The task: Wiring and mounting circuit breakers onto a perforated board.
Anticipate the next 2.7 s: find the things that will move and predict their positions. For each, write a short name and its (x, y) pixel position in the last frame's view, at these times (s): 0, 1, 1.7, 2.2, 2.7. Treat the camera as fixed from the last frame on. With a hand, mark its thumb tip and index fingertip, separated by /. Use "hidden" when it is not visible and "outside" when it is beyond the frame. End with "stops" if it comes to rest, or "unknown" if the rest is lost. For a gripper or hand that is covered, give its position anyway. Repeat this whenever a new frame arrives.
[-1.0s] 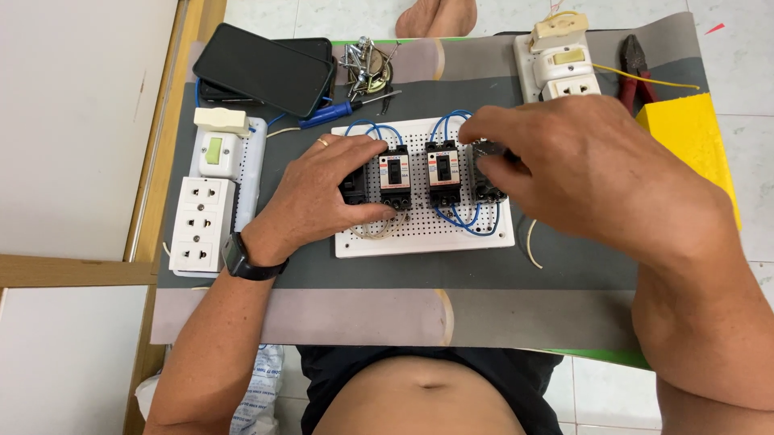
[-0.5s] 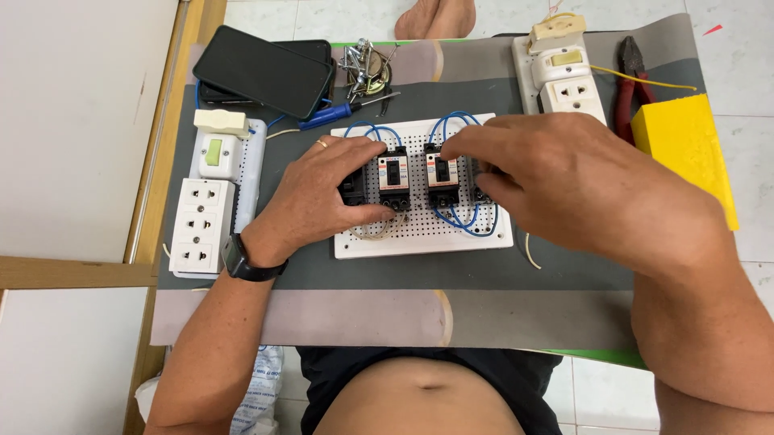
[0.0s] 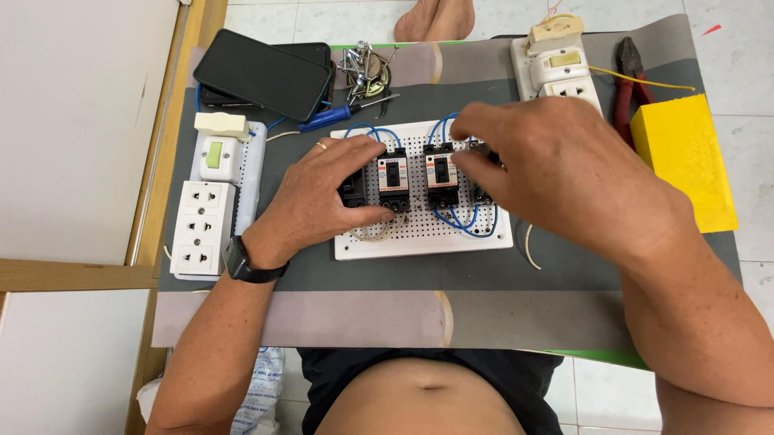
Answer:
left hand: (389, 217)/(383, 148) (385, 218)/(389, 148) (385, 216)/(382, 147) (385, 220)/(377, 129) (388, 223)/(382, 141)
right hand: (464, 151)/(469, 142) (492, 178)/(447, 156) (500, 170)/(463, 155) (502, 171)/(467, 143) (485, 154)/(499, 152)

